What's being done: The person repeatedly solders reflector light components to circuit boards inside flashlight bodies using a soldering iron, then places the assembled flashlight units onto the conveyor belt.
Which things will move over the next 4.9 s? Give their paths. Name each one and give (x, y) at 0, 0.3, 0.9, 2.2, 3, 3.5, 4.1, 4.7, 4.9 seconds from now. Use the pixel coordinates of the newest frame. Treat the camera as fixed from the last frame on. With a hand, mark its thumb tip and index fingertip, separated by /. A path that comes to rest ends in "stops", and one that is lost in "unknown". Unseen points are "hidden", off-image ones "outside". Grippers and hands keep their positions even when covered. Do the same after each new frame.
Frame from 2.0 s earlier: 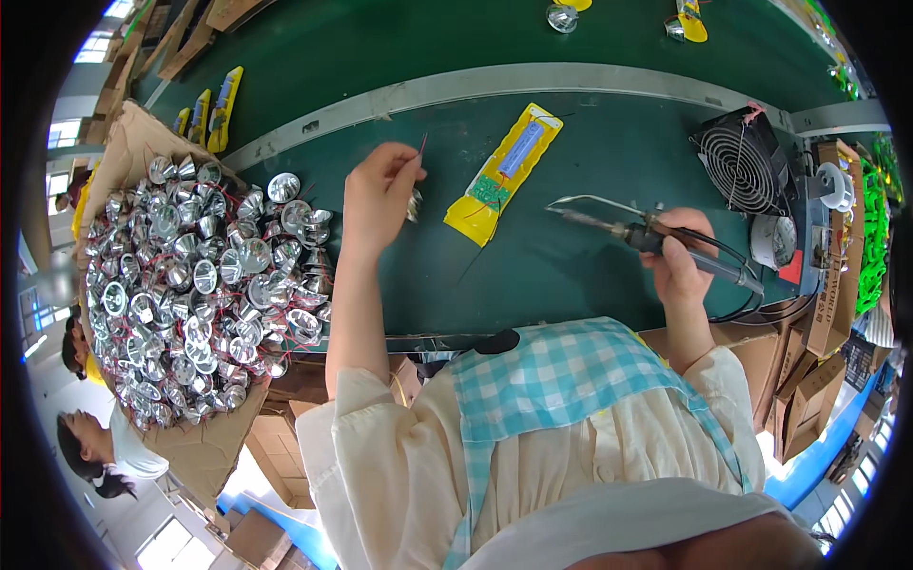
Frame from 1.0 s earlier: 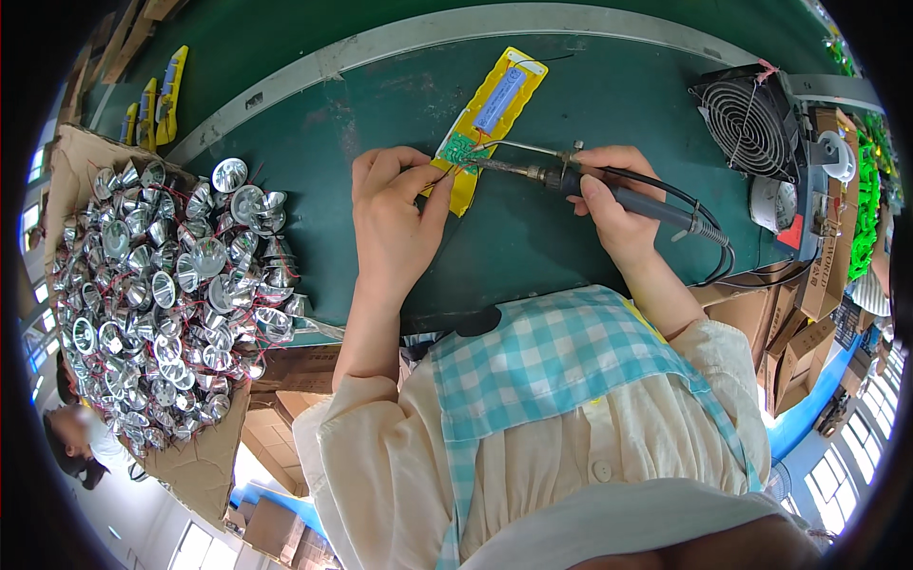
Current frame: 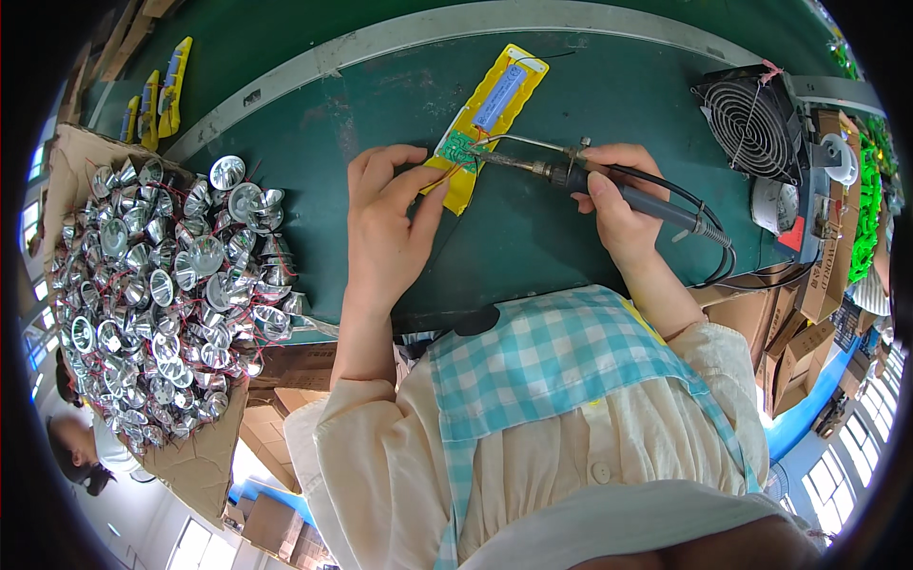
soldering iron with solder feed tube: (572, 178) (575, 176) (561, 173) (663, 165) (670, 161) (655, 162) (592, 192) (566, 184) (559, 184)
yellow flashlight body: (481, 125) (481, 125) (481, 125) outside outside stops
yellow flashlight body: (173, 87) (173, 87) (173, 87) (173, 87) (360, 69) (468, 133) stops
silver reflector with wires: hidden (396, 195) hidden hidden outside stops
left hand: (438, 185)/(436, 176) (432, 180)/(428, 170) (439, 166)/(438, 162) outside (355, 114)/(315, 94) (193, 211)/(176, 213) (353, 201)/(348, 192) (433, 187)/(430, 181) (436, 186)/(433, 180)

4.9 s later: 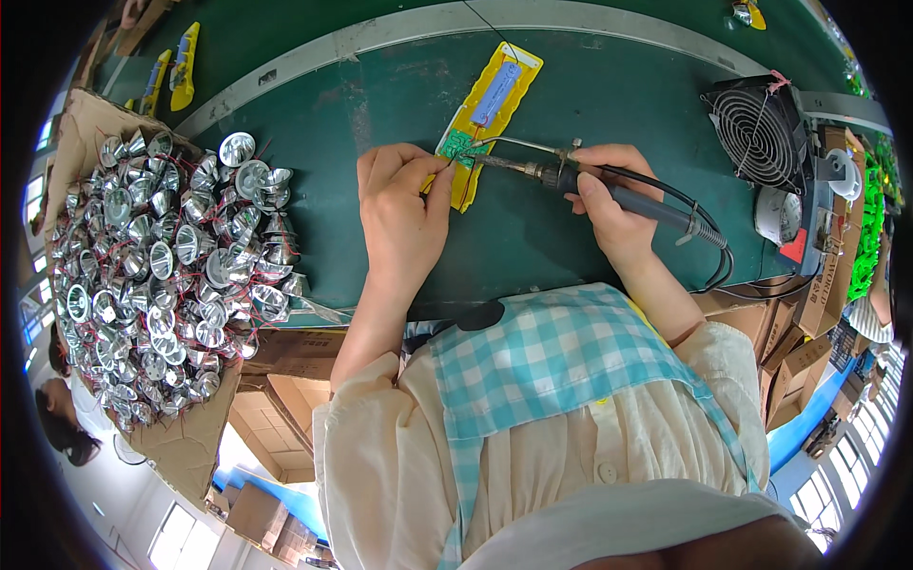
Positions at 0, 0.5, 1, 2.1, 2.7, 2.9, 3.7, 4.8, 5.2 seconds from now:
soldering iron with solder feed tube: (568, 178) (573, 178) (578, 176) (574, 174) (642, 168) (655, 165) (674, 160) (637, 162) (586, 186)
yellow flashlight body: (481, 124) (481, 124) (481, 124) (481, 124) (452, 38) outside outside outside hidden
yellow flashlight body: (184, 66) (184, 66) (184, 66) (184, 66) (184, 66) (184, 66) (349, 28) (473, 126) (473, 126)
silver reflector with wires: hidden hidden (416, 195) hidden (438, 156) (433, 94) outside stops
left hand: (445, 174)/(443, 167) (446, 173)/(446, 167) (444, 175)/(441, 168) (442, 165)/(438, 166) (452, 93)/(407, 77) outside (346, 85)/(309, 64) (150, 158)/(145, 149) (356, 165)/(347, 149)
right hand: (581, 184)/(584, 160) (586, 186)/(590, 159) (590, 179)/(592, 154) (587, 180)/(590, 155) (664, 171)/(668, 148) (679, 166)/(682, 147) (700, 166)/(697, 142) (661, 162)/(661, 142) (600, 187)/(600, 163)

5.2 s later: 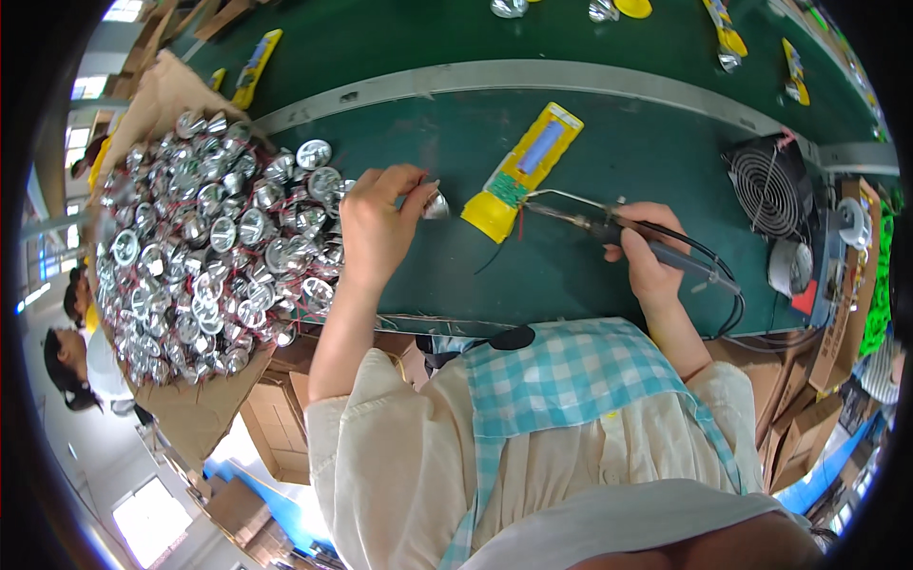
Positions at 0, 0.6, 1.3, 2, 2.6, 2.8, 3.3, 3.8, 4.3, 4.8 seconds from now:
soldering iron with solder feed tube: (613, 232) (604, 233) (601, 229) (589, 224) (599, 225) (608, 224) (590, 220) (587, 221) (617, 219) (676, 220)
yellow flashlight body: (522, 171) (522, 171) (522, 171) (522, 171) (522, 171) (522, 171) (522, 171) (522, 171) (522, 171) outside
silver reflector with wires: (434, 204) (452, 222) (460, 227) (469, 225) (468, 226) (455, 227) (465, 221) (470, 225) (476, 228) (494, 41)
left hand: (425, 191)/(421, 175) (475, 209)/(475, 201) (485, 212)/(486, 207) (491, 212)/(489, 207) (491, 212)/(488, 207) (480, 206)/(478, 201) (488, 206)/(485, 206) (489, 204)/(486, 204) (511, 212)/(485, 188) (517, 6)/(476, 8)
right hand: (626, 234)/(627, 213) (616, 237)/(618, 214) (612, 234)/(617, 211) (602, 227)/(605, 206) (612, 228)/(614, 209) (624, 228)/(626, 204) (602, 226)/(607, 203) (594, 229)/(599, 205) (632, 225)/(638, 205) (695, 229)/(702, 210)

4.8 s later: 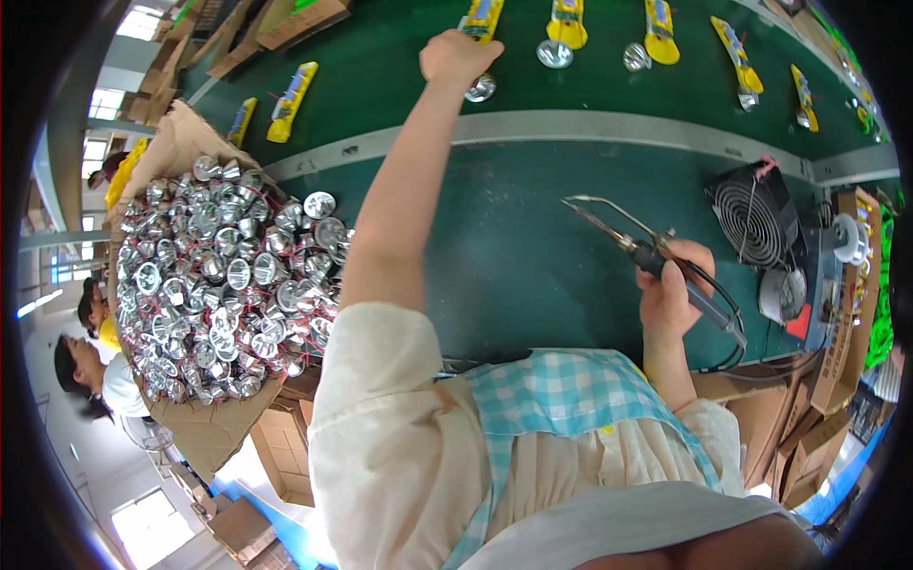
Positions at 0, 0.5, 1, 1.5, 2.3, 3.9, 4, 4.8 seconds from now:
soldering iron with solder feed tube: (651, 259) (646, 259) (641, 259) (633, 258) (622, 259) (603, 260) (600, 262) hidden
yellow flashlight body: (481, 19) (502, 11) stops
yellow flashlight body: (291, 101) (302, 91) (499, 216) stops
silver reflector with wires: (479, 88) (509, 60) stops
left hand: (501, 50)/(464, 54) (310, 123)/(287, 117) (503, 258)/(468, 227) (239, 192)/(248, 183) (280, 233)/(285, 230) (432, 236)/(432, 228) (434, 238)/(433, 230) (471, 250)/(469, 246)

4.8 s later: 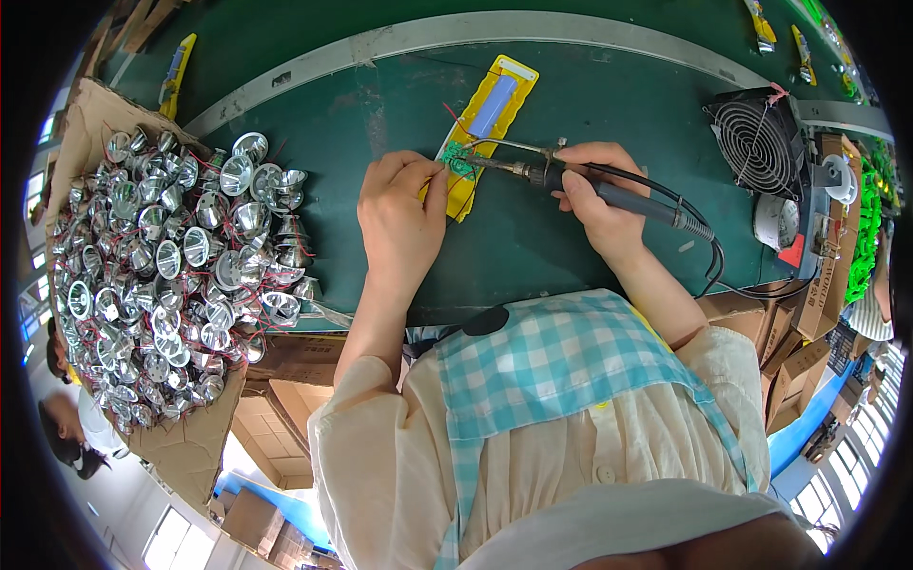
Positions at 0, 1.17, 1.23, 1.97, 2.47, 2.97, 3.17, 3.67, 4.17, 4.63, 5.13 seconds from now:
soldering iron with solder feed tube: hidden (614, 165) (616, 173) (628, 177) (619, 171) (611, 165) (616, 172) (616, 161) (595, 177) (556, 185) (557, 185)
yellow flashlight body: (478, 135) (478, 135) (478, 135) (478, 135) (478, 135) (459, 121) (466, 125) (481, 130) (475, 138) stops
silver reflector with wires: hidden (403, 219) (386, 215) hidden hidden hidden hidden hidden (423, 227) hidden hidden
left hand: (439, 175)/(436, 170) (380, 159)/(370, 160) (368, 153)/(358, 153) (379, 154)/(349, 153) (381, 160)/(352, 155) (402, 166)/(373, 164) (413, 171)/(383, 169) (445, 190)/(423, 171) (423, 195)/(416, 186) (441, 184)/(437, 179) unknown

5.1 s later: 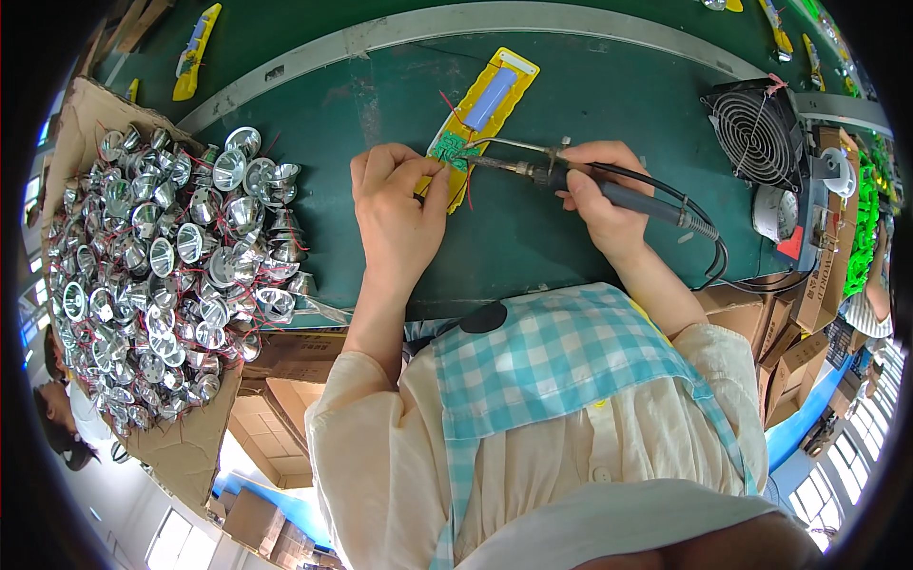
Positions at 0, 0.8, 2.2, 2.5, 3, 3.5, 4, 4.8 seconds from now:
soldering iron with solder feed tube: (556, 175) (611, 159) (669, 153) (664, 157) (654, 152) (627, 158) (568, 177) (563, 175)
yellow flashlight body: (474, 127) (479, 116) outside outside outside outside hidden hidden
yellow flashlight body: (195, 51) (195, 51) (408, 59) (475, 126) stops
silver reflector with wires: hidden hidden hidden hidden hidden (233, 184) (411, 204) hidden
right hand: (570, 181)/(571, 155) (633, 162)/(635, 140) (676, 153)/(680, 139) (683, 156)/(689, 140) (677, 153)/(681, 134) (649, 156)/(648, 139) (584, 180)/(587, 156) (578, 178)/(578, 156)

